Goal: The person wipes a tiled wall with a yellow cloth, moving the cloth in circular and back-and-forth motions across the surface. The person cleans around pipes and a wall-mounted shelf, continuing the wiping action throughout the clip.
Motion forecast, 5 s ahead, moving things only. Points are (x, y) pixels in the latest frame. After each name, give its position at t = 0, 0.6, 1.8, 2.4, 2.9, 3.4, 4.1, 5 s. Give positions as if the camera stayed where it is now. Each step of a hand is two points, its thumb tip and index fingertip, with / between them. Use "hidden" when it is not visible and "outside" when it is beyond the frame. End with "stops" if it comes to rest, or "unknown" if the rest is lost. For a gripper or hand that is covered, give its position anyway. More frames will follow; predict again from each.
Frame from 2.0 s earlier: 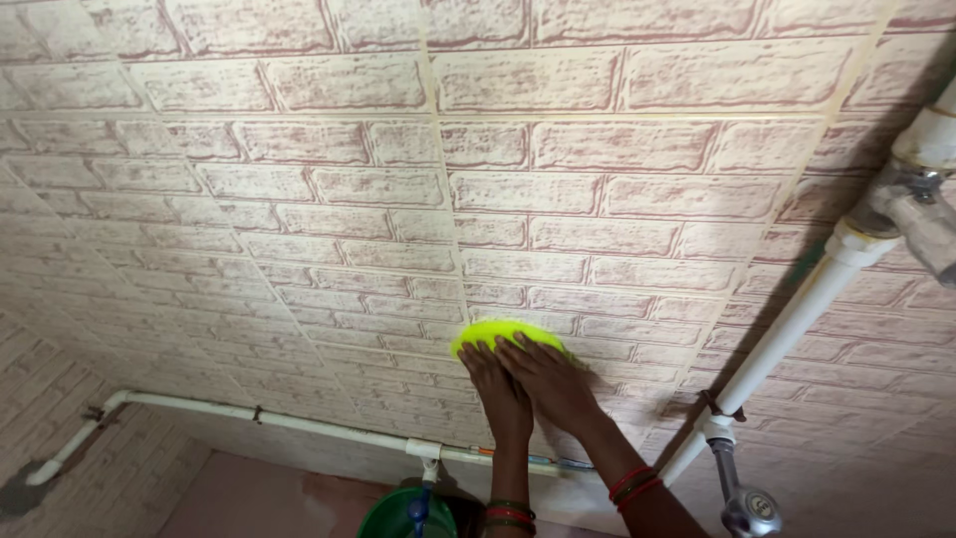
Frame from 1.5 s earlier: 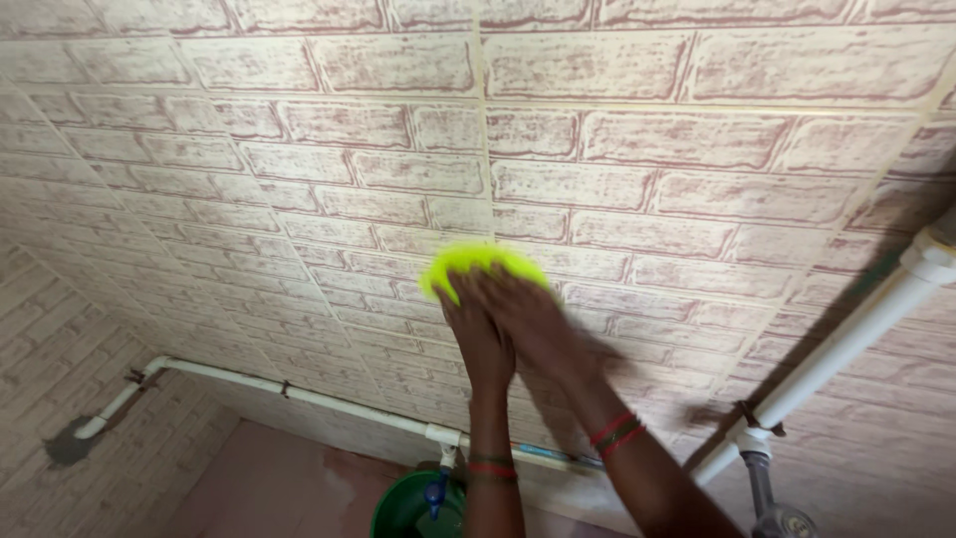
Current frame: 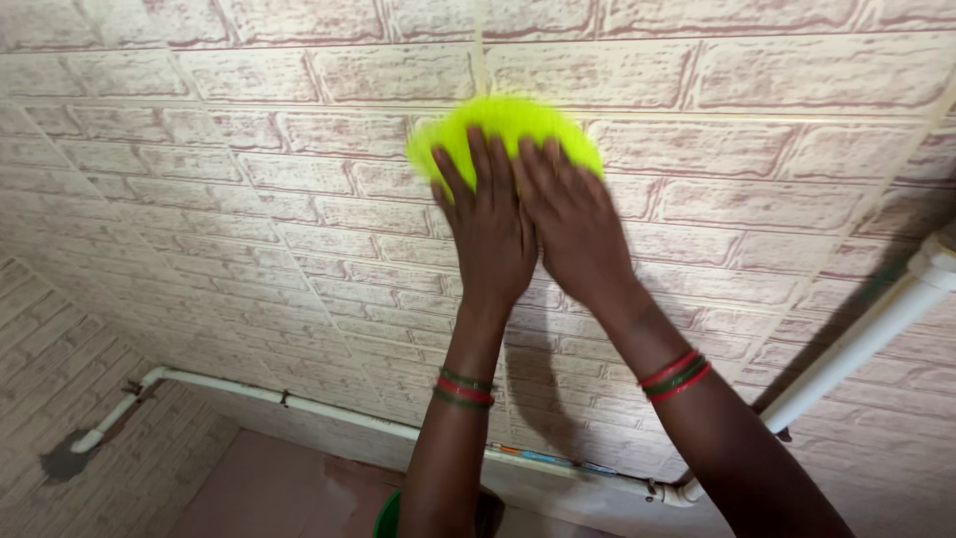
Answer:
neon yellow cloth: (506, 146) (717, 18) (863, 238) (944, 159) outside (693, 245) (546, 278) (438, 155)
left hand: (524, 206)/(494, 153) (710, 87)/outside (825, 286)/(906, 230) (867, 227)/outside (894, 104)/outside (677, 292)/(688, 231) (555, 311)/(526, 263) (454, 215)/(411, 161)
right hand: (541, 220)/(521, 171) (743, 100)/(742, 7) (873, 279)/(912, 228) (942, 219)/outside outside (709, 279)/(703, 230) (560, 305)/(534, 263) (465, 197)/(427, 149)

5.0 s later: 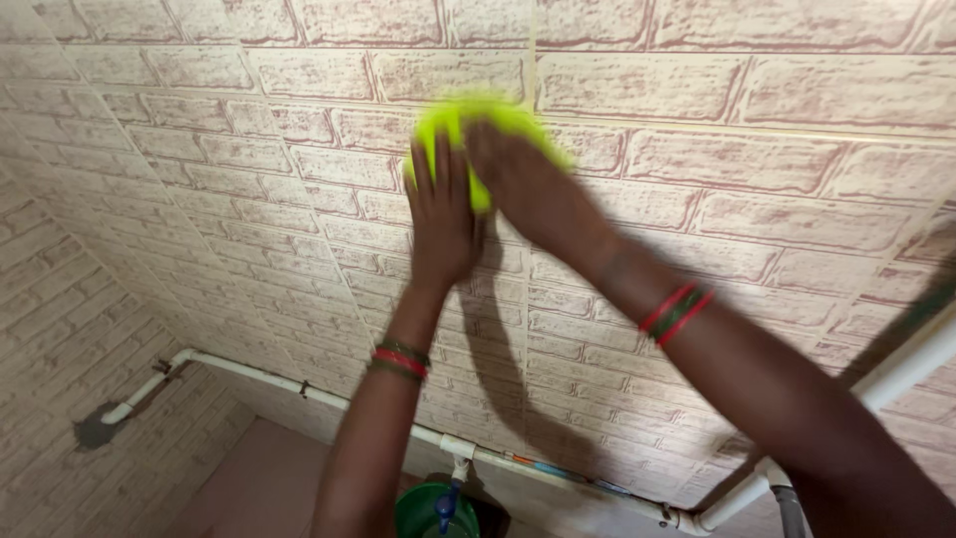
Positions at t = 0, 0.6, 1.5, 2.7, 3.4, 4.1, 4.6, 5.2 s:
neon yellow cloth: (481, 149) (436, 236) (361, 205) (715, 304) (368, 241) (495, 289) (788, 338) (746, 392)
left hand: (489, 209)/(455, 153) (449, 266)/(416, 220) (371, 250)/(336, 199) (684, 337)/(723, 301) (377, 284)/(348, 245) (530, 332)/(478, 295) (763, 383)/(784, 338) (723, 425)/(739, 385)
right hand: (502, 190)/(471, 142) (450, 256)/(418, 219) (382, 239)/(350, 200) (703, 349)/(746, 307) (371, 281)/(349, 243) (493, 331)/(478, 291) (779, 393)/(829, 344) (735, 428)/(775, 388)

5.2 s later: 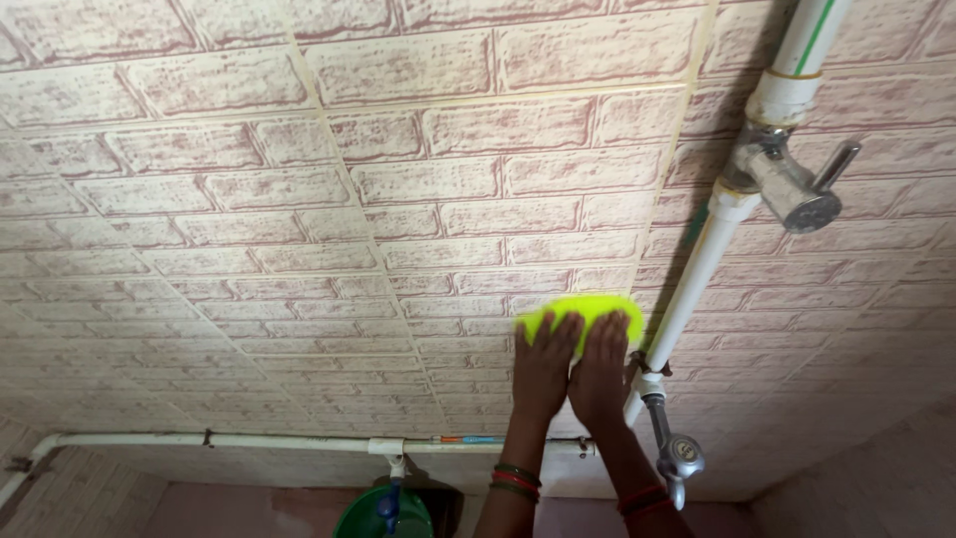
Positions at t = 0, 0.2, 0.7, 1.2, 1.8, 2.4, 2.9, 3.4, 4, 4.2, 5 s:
neon yellow cloth: (583, 321) (529, 269) (458, 325) (409, 350) (374, 323) (314, 265) (304, 277) (296, 348) (209, 313) (152, 286) (358, 337)
left hand: (573, 356)/(576, 318) (526, 316)/(516, 279) (470, 355)/(439, 321) (420, 363)/(381, 346) (396, 346)/(353, 327) (334, 297)/(299, 270) (322, 307)/(291, 283) (320, 364)/(282, 342) (243, 330)/(199, 304) (197, 323)/(146, 296) (389, 347)/(342, 339)
right hand: (581, 355)/(602, 312) (536, 319)/(547, 275) (469, 362)/(459, 320) (411, 382)/(392, 350) (388, 360)/(368, 329) (342, 316)/(316, 278) (335, 324)/(307, 291) (310, 379)/(277, 352) (226, 341)/(188, 315) (178, 321)/(132, 297) (361, 376)/(343, 347)

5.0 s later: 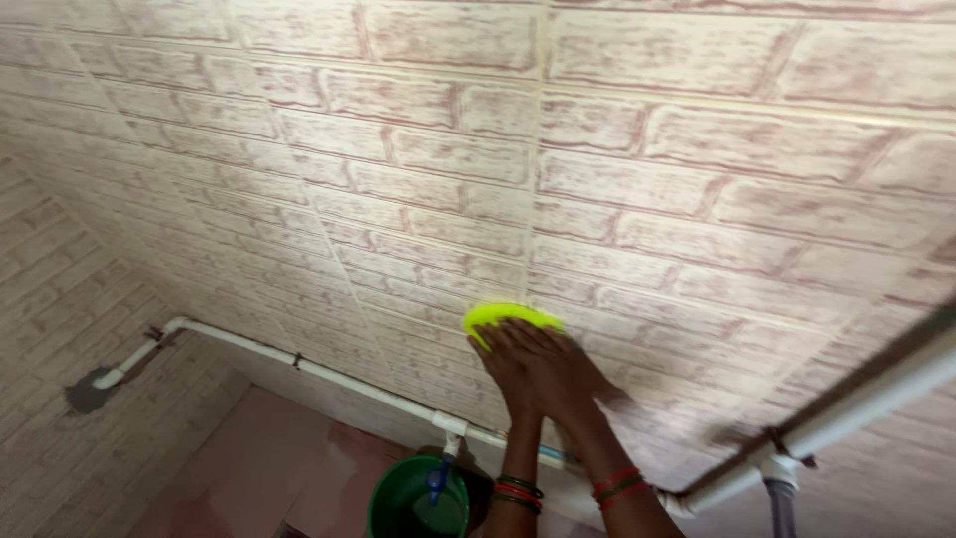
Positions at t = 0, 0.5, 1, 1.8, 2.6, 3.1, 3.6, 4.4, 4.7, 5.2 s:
neon yellow cloth: (511, 324) (792, 375) (813, 432) (791, 343) (872, 144) (774, 278) (910, 57) (762, 254) (722, 267) (638, 318)
left hand: (535, 342)/(492, 321) (778, 414)/(798, 371) (789, 471)/(816, 433) (776, 396)/(777, 334) (899, 126)/(936, 71) (778, 220)/(758, 146) outside (759, 207)/(756, 137) (710, 211)/(701, 147) (612, 267)/(589, 220)
right hand: (511, 367)/(498, 332) (790, 428)/(821, 372) (811, 480)/(843, 429) (793, 404)/(832, 347) outside (771, 227)/(815, 159) unknown

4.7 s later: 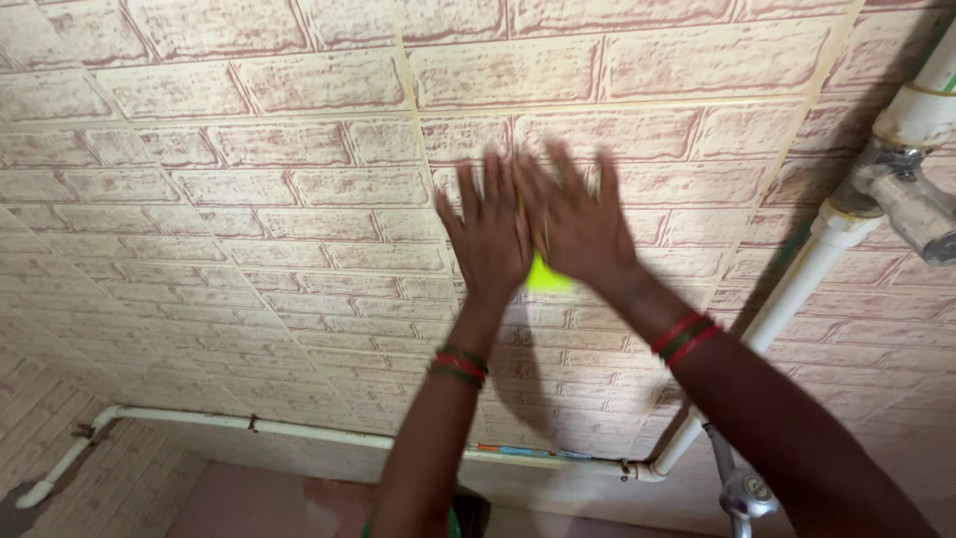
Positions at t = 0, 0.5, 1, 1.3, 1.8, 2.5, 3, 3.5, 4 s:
neon yellow cloth: (538, 242) (489, 296) (444, 232) (478, 260) (755, 77) (737, 239) (573, 274) (704, 327) (614, 348)
left hand: (522, 200)/(501, 153) (463, 259)/(435, 224) (420, 202)/(382, 164) (449, 219)/(416, 183) (780, 23)/outside (727, 263)/(763, 228) (560, 309)/(534, 279) (689, 360)/(687, 322) (606, 367)/(582, 340)
right hand: (526, 209)/(517, 155) (467, 273)/(447, 231) (436, 206)/(419, 156) (472, 243)/(443, 205) (828, 47)/(850, 10) (727, 269)/(783, 233) (571, 301)/(571, 266) (708, 355)/(744, 320) (624, 368)/(621, 336)

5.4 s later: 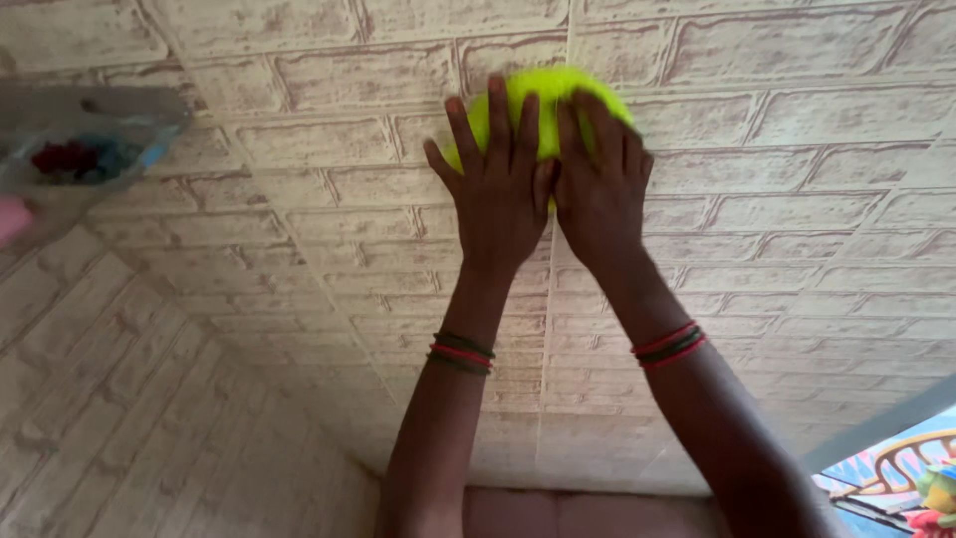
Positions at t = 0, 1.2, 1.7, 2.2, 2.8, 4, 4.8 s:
neon yellow cloth: (541, 131) (629, 249) (602, 209) (788, 343) (621, 283) (711, 233) (492, 224)
left hand: (545, 166)/(525, 113) (630, 210)/(619, 156) (587, 137)/(569, 75) (821, 242)/(875, 181) (626, 208)/(637, 138) (739, 173)/(758, 107) (468, 189)/(448, 145)
right hand: (559, 164)/(567, 113) (624, 207)/(632, 152) (595, 173)/(603, 95) (825, 280)/(889, 186) (623, 236)/(663, 161) (717, 190)/(752, 120) (467, 214)/(458, 185)

